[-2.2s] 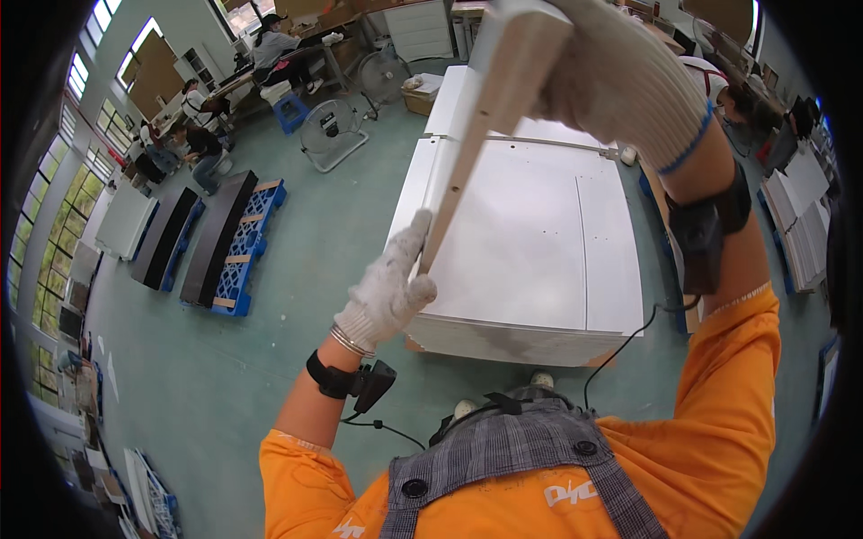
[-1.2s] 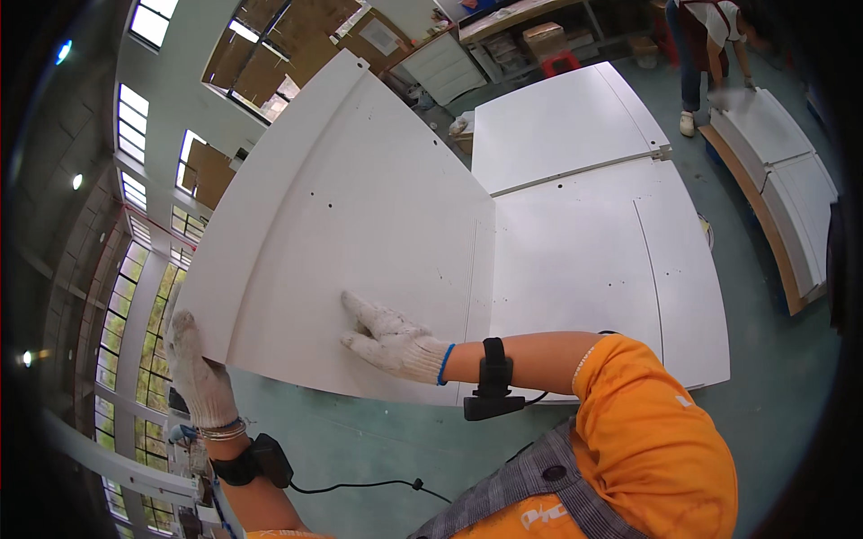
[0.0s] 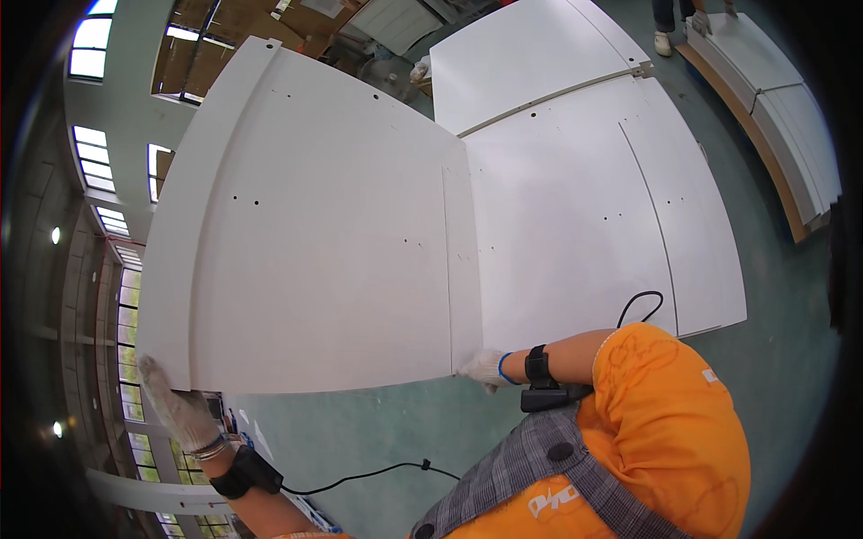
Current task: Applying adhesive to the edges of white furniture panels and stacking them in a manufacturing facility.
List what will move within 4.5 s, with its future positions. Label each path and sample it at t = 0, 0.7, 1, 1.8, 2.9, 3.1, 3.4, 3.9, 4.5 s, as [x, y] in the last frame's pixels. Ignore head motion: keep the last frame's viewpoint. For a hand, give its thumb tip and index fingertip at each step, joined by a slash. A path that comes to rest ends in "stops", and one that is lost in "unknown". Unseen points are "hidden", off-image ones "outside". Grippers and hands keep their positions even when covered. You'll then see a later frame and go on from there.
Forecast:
white furniture panel: [321, 226] [319, 228] [320, 229] [237, 306] [497, 181] [514, 190] [572, 273] [620, 352] [610, 329]
left hand: [156, 363]/[143, 349] [159, 349]/[146, 330] [177, 343]/[148, 313] [183, 343]/[191, 322] [464, 363]/[503, 357] [472, 366]/[503, 348] [471, 394]/[488, 371] [500, 428]/[515, 412] [571, 461]/[574, 450]
right hand: [461, 380]/[475, 370] [475, 381]/[483, 399] [547, 358]/[548, 377] [195, 150]/[252, 133] outside/[528, 7] outside/[562, 17] [695, 53]/[667, 62] [755, 338]/[743, 327] [730, 360]/[731, 377]

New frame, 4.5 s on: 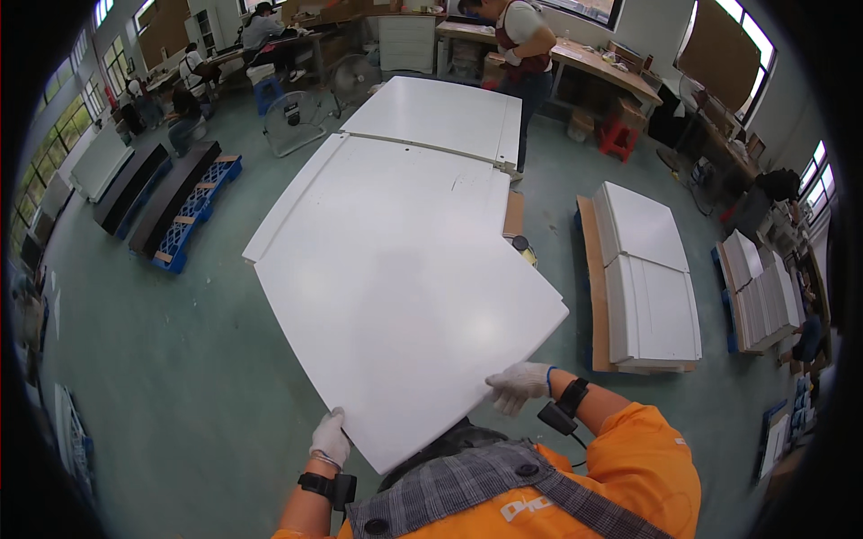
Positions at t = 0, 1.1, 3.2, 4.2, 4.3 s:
white furniture panel: [405, 310] [410, 291] [707, 410] [733, 362] [733, 361]
left hand: [340, 409]/[345, 405] [326, 416]/[330, 409] [662, 322]/[655, 321] [706, 275]/[702, 274] [707, 274]/[703, 273]
right hand: [490, 370]/[490, 390] [546, 263]/[544, 280] [641, 538]/[630, 530] [670, 481]/[657, 480] [670, 481]/[658, 478]

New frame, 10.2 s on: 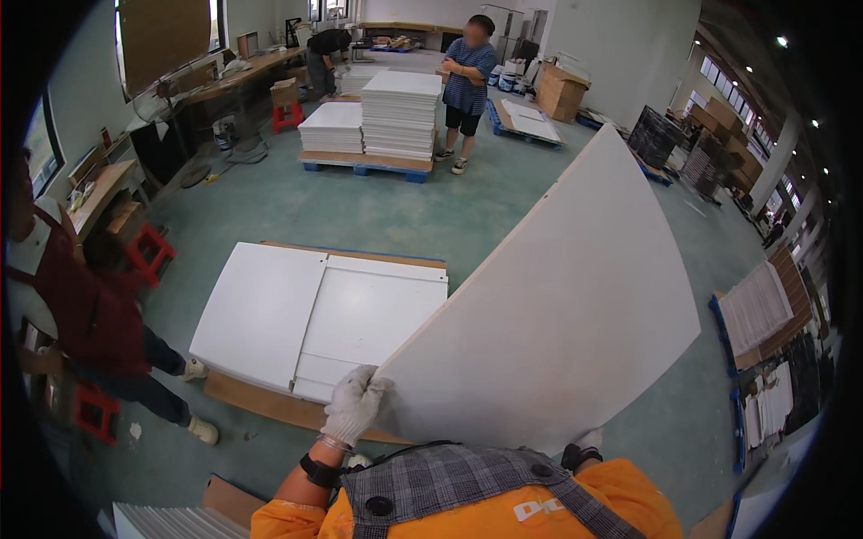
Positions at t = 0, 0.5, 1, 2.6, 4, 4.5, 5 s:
white furniture panel: [560, 323] [549, 322] [521, 315] [430, 361] [390, 355] stops
left hand: [379, 377]/[386, 381] [377, 380]/[386, 380] [366, 384]/[372, 382] [305, 399]/[308, 395] [292, 384]/[294, 400] [295, 386]/[297, 403] [303, 388]/[298, 400]

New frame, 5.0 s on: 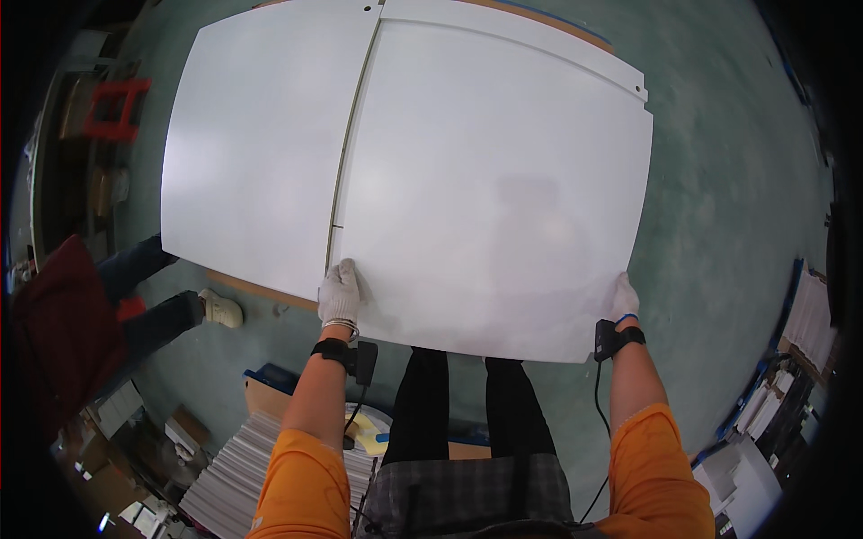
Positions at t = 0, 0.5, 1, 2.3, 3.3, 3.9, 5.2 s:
white furniture panel: [488, 186] [481, 184] [472, 202] [479, 190] [474, 198] hidden [479, 207]
left hand: [345, 258]/[340, 268] [355, 281]/[346, 289] [383, 418]/[385, 421] [394, 425]/[392, 429] [378, 425]/[375, 429] [378, 423]/[375, 426] [377, 432]/[378, 425]
right hand: [623, 270]/[609, 278] [622, 260]/[634, 276] [483, 253]/[493, 220] [504, 253]/[518, 212] [502, 259]/[515, 217] unknown

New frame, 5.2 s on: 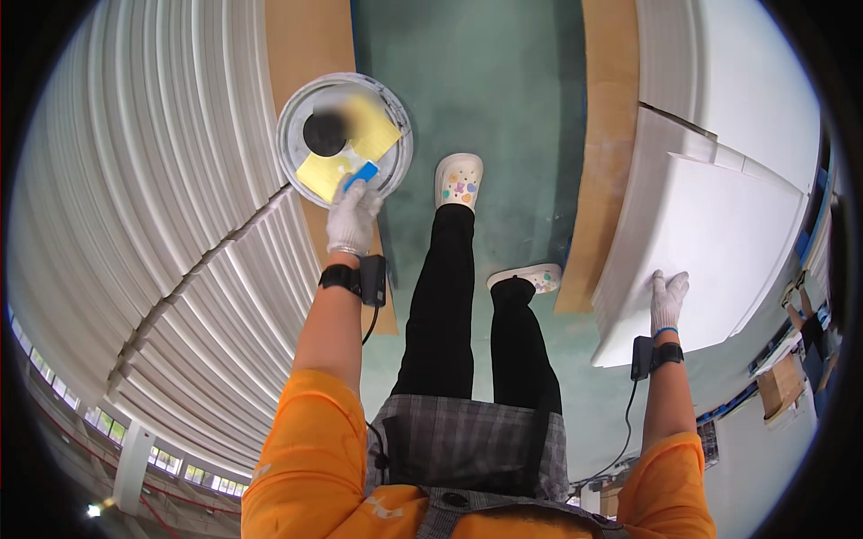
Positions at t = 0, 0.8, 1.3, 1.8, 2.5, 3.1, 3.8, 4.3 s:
white furniture panel: [708, 256] [721, 258] [729, 252] [731, 273] [737, 283] [739, 283] [741, 283] hidden
small blue scraper: [361, 177] [711, 211] [792, 177] [799, 195] [801, 211] stops
left hand: [357, 183]/[354, 172] [726, 229]/[709, 167] [792, 190]/[789, 153] [805, 199]/[799, 184] [800, 215]/[805, 206] stops
right hand: [659, 271]/[684, 273] [679, 278]/[674, 268] [729, 252]/[734, 260] [738, 260]/[748, 274] [738, 272]/[743, 282] stops

